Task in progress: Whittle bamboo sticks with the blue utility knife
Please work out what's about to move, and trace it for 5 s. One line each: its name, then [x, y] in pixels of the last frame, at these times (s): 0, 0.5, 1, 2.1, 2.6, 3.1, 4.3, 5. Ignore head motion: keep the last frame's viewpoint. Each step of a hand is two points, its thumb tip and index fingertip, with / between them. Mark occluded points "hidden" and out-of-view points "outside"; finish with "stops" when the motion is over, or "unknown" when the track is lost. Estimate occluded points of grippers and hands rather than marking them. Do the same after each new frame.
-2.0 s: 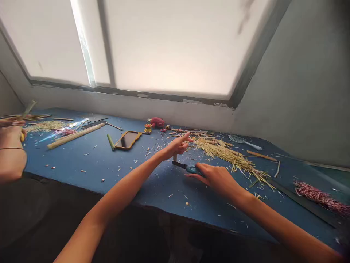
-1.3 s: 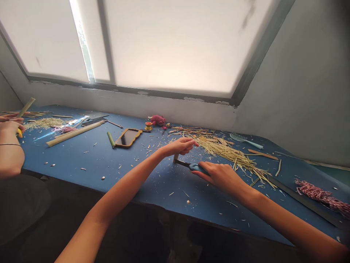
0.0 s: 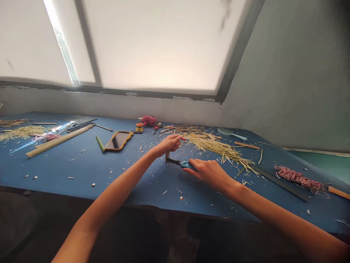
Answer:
blue utility knife: [183, 164] [182, 162] [179, 160] [183, 158] [180, 161] [178, 157] [177, 159] [178, 157]
left hand: [185, 136]/[186, 141] [184, 136]/[185, 141] [184, 137]/[185, 143] [179, 135]/[181, 140] [180, 136]/[181, 142] [178, 134]/[180, 139] [177, 134]/[180, 138] [179, 138]/[182, 139]
right hand: [186, 169]/[194, 168] [185, 166]/[189, 165] [181, 163]/[185, 160] [186, 162]/[189, 158] [184, 164]/[185, 160] [182, 160]/[185, 154] [179, 163]/[182, 157] [182, 160]/[181, 152]

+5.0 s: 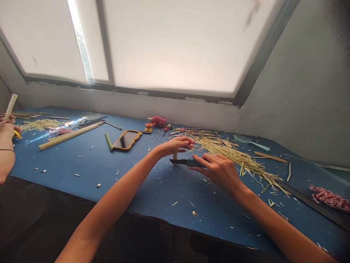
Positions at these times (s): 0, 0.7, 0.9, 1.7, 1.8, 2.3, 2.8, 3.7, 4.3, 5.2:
blue utility knife: [190, 163] [190, 160] [194, 156] [209, 147] [210, 147] [215, 145] [214, 147] [201, 153] [202, 152] [215, 143]
short split bamboo piece: [175, 154] [176, 156] [176, 146] [175, 174] [175, 173] [191, 173] [189, 165] [194, 144] [193, 143] [195, 140]
left hand: [192, 142]/[196, 144] [196, 141]/[199, 145] [178, 122]/[190, 133] [192, 184]/[191, 178] [193, 179]/[189, 175] [194, 155]/[188, 160] [191, 168]/[185, 168] [194, 148]/[194, 152] [191, 146]/[194, 150] [197, 142]/[197, 148]
right hand: [194, 167]/[194, 158] [196, 164]/[194, 154] [199, 161]/[198, 151] [209, 155]/[211, 145] [210, 154]/[211, 145] [215, 152]/[215, 144] [215, 153]/[213, 146] [203, 159]/[204, 153] [203, 158]/[203, 154] [215, 147]/[220, 145]

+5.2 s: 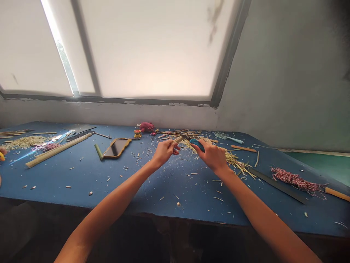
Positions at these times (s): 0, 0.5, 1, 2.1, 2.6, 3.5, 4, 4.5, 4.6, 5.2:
blue utility knife: [193, 142] [183, 142] [182, 146] [184, 142] [187, 137] [193, 137] [189, 142] [188, 143] [188, 144] [184, 147]
short split bamboo piece: [176, 142] [174, 145] [174, 141] [173, 145] [171, 139] [161, 139] [166, 138] [174, 145] [170, 144] [172, 140]
left hand: [177, 143]/[179, 148] [176, 147]/[175, 151] [175, 143]/[175, 146] [175, 144]/[176, 152] [177, 142]/[174, 148] [165, 139]/[169, 142] [167, 140]/[166, 139] [175, 145]/[176, 146] [173, 143]/[173, 145] [173, 142]/[172, 148]
right hand: [193, 146]/[198, 143] [183, 146]/[189, 143] [183, 150]/[189, 147] [185, 146]/[189, 143] [189, 140]/[192, 137] [196, 143]/[199, 141] [191, 147]/[193, 146] [189, 148]/[191, 147] [189, 149]/[191, 147] [185, 152]/[188, 149]

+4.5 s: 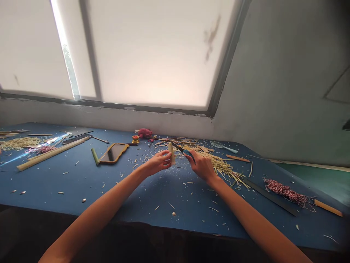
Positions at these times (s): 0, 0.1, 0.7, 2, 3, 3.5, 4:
blue utility knife: [185, 151] [185, 152] [181, 155] [190, 148] [181, 158] [219, 140] [179, 160]
left hand: [173, 153]/[174, 153] [171, 151]/[171, 152] [170, 149]/[170, 155] [170, 158]/[167, 157] [175, 158]/[175, 158] [175, 162]/[175, 163] [173, 161]/[175, 159]
right hand: [186, 156]/[188, 155] [186, 157]/[188, 155] [183, 160]/[185, 157] [191, 155]/[194, 152] [184, 164]/[185, 159] [215, 144]/[220, 145] [182, 165]/[184, 159]

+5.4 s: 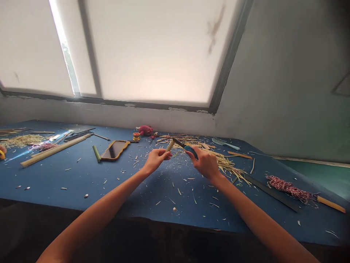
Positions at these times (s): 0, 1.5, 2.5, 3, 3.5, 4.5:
blue utility knife: [186, 148] [219, 133] [180, 162] [174, 170] [171, 171] [170, 169]
short split bamboo piece: [170, 147] [180, 161] [159, 158] [160, 161] [158, 165] [159, 166]
left hand: [172, 152]/[173, 153] [178, 167]/[180, 165] [168, 148]/[167, 147] [167, 149]/[167, 149] [168, 148]/[168, 150] [165, 144]/[166, 149]
right hand: [188, 153]/[191, 151] [215, 141]/[220, 142] [185, 167]/[187, 164] [178, 172]/[183, 172] [176, 174]/[181, 172] [172, 172]/[178, 171]

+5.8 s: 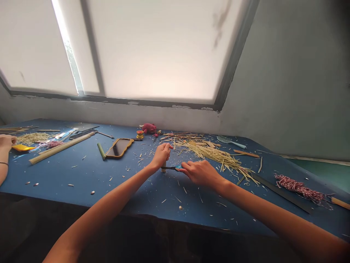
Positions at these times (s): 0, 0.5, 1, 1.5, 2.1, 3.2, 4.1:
blue utility knife: [177, 169] [175, 168] [173, 167] [170, 168] [170, 167] [179, 172] [176, 169]
right hand: [179, 169]/[185, 169] [178, 169]/[183, 169] [175, 169]/[181, 169] [173, 169]/[179, 169] [171, 169]/[176, 168] [183, 174]/[188, 172] [179, 170]/[186, 170]

